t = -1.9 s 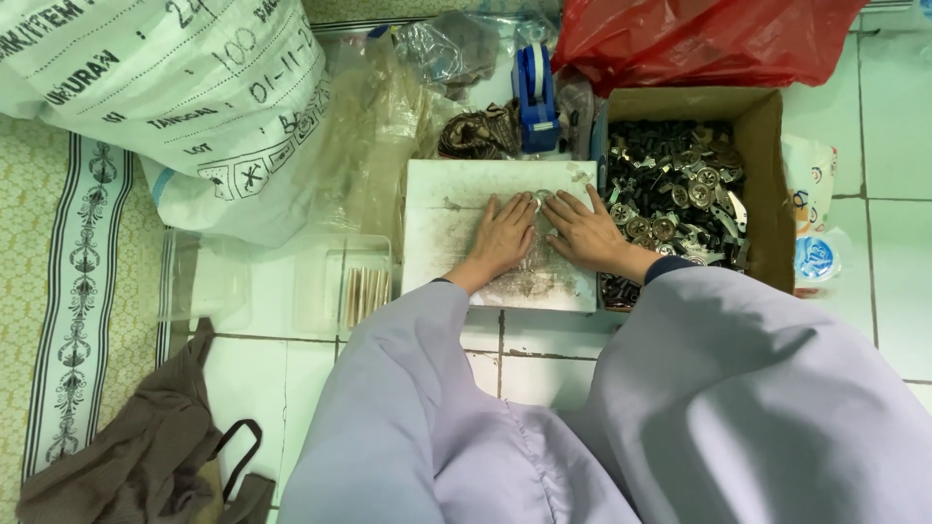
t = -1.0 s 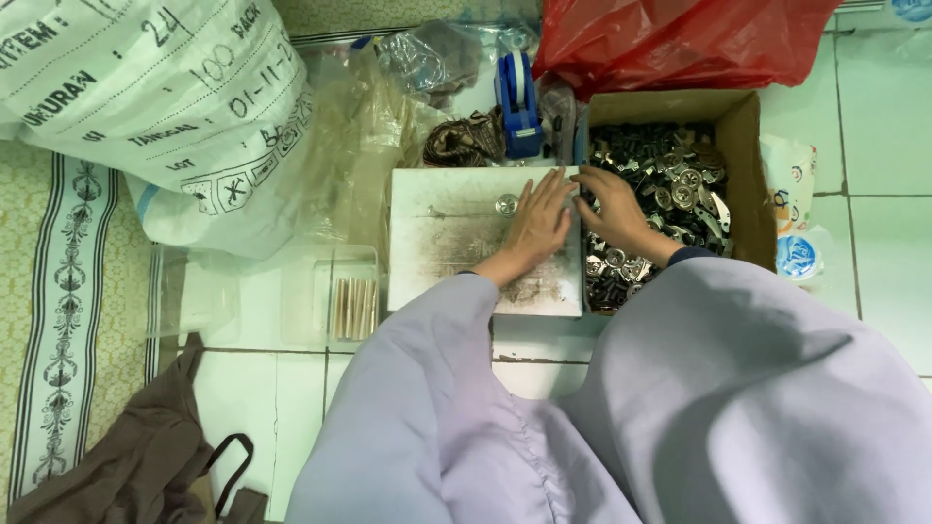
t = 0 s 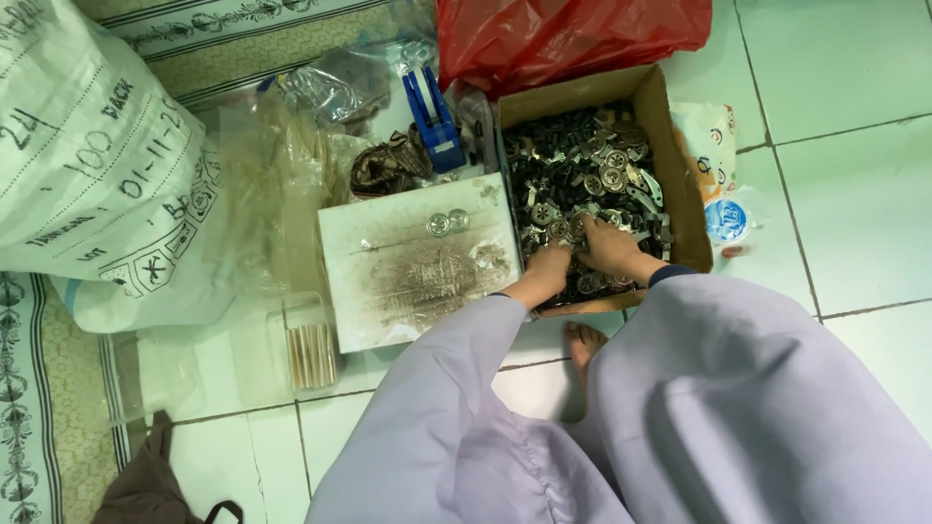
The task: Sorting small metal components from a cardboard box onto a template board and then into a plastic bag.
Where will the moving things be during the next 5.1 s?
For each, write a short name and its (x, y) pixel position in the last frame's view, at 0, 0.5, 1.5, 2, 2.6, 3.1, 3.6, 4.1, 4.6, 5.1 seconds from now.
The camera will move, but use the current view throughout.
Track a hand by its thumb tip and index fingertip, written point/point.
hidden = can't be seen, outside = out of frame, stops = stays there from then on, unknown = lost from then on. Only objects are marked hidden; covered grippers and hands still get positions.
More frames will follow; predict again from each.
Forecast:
round silver metal disc: hidden hidden hidden (547, 195) (428, 225) (420, 225) (411, 224) stops
left hand: (557, 274)/(562, 257) (564, 234)/(560, 227) (568, 225)/(568, 214) (548, 198)/(546, 191) (432, 223)/(430, 212) (434, 229)/(427, 210) (456, 245)/(433, 212) (461, 248)/(444, 215) (496, 219)/(481, 183) (562, 258)/(567, 221)
right hand: (582, 255)/(585, 221) (586, 240)/(582, 229) (591, 202)/(591, 204) (557, 194)/(554, 194) (459, 242)/(455, 221) (456, 251)/(450, 219) (457, 257)/(451, 215) (458, 257)/(451, 215) (507, 207)/(505, 162) (586, 267)/(581, 219)

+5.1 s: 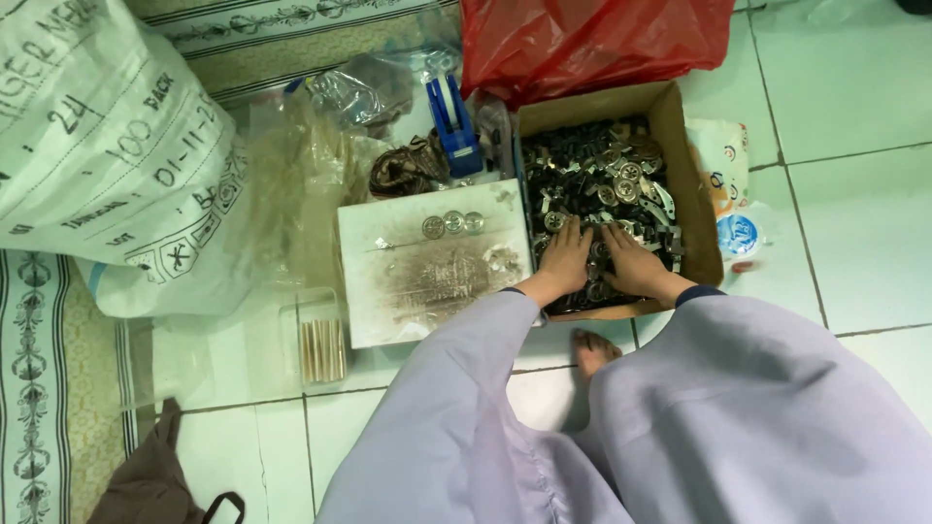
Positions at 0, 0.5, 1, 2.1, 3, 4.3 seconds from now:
round silver metal disc: hidden hidden hidden (519, 199) (478, 238) (481, 238)
left hand: (581, 264)/(588, 226) (562, 258)/(570, 238) (570, 255)/(573, 241) (511, 202)/(512, 190) (477, 250)/(464, 219) (576, 244)/(570, 207)
right hand: (606, 274)/(603, 225) (589, 255)/(593, 234) (588, 256)/(587, 239) (532, 203)/(527, 193) (493, 246)/(483, 236) (578, 205)/(579, 186)

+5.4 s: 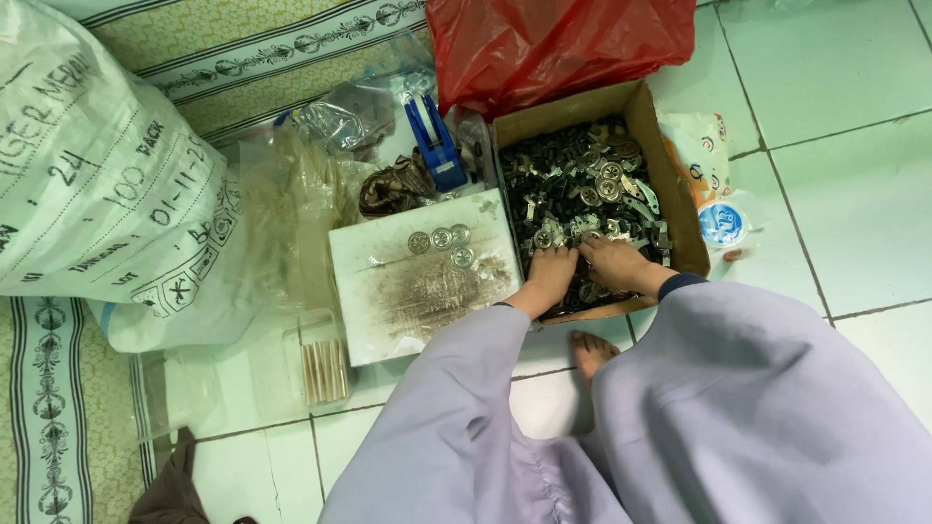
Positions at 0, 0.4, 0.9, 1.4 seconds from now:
round silver metal disc: hidden hidden (534, 209) (449, 245)
left hand: (563, 268)/(570, 255) (571, 255)/(571, 244) (530, 214)/(529, 198) (454, 256)/(446, 239)
right hand: (593, 273)/(583, 250) (582, 252)/(581, 253) (539, 213)/(538, 220) (481, 262)/(464, 241)

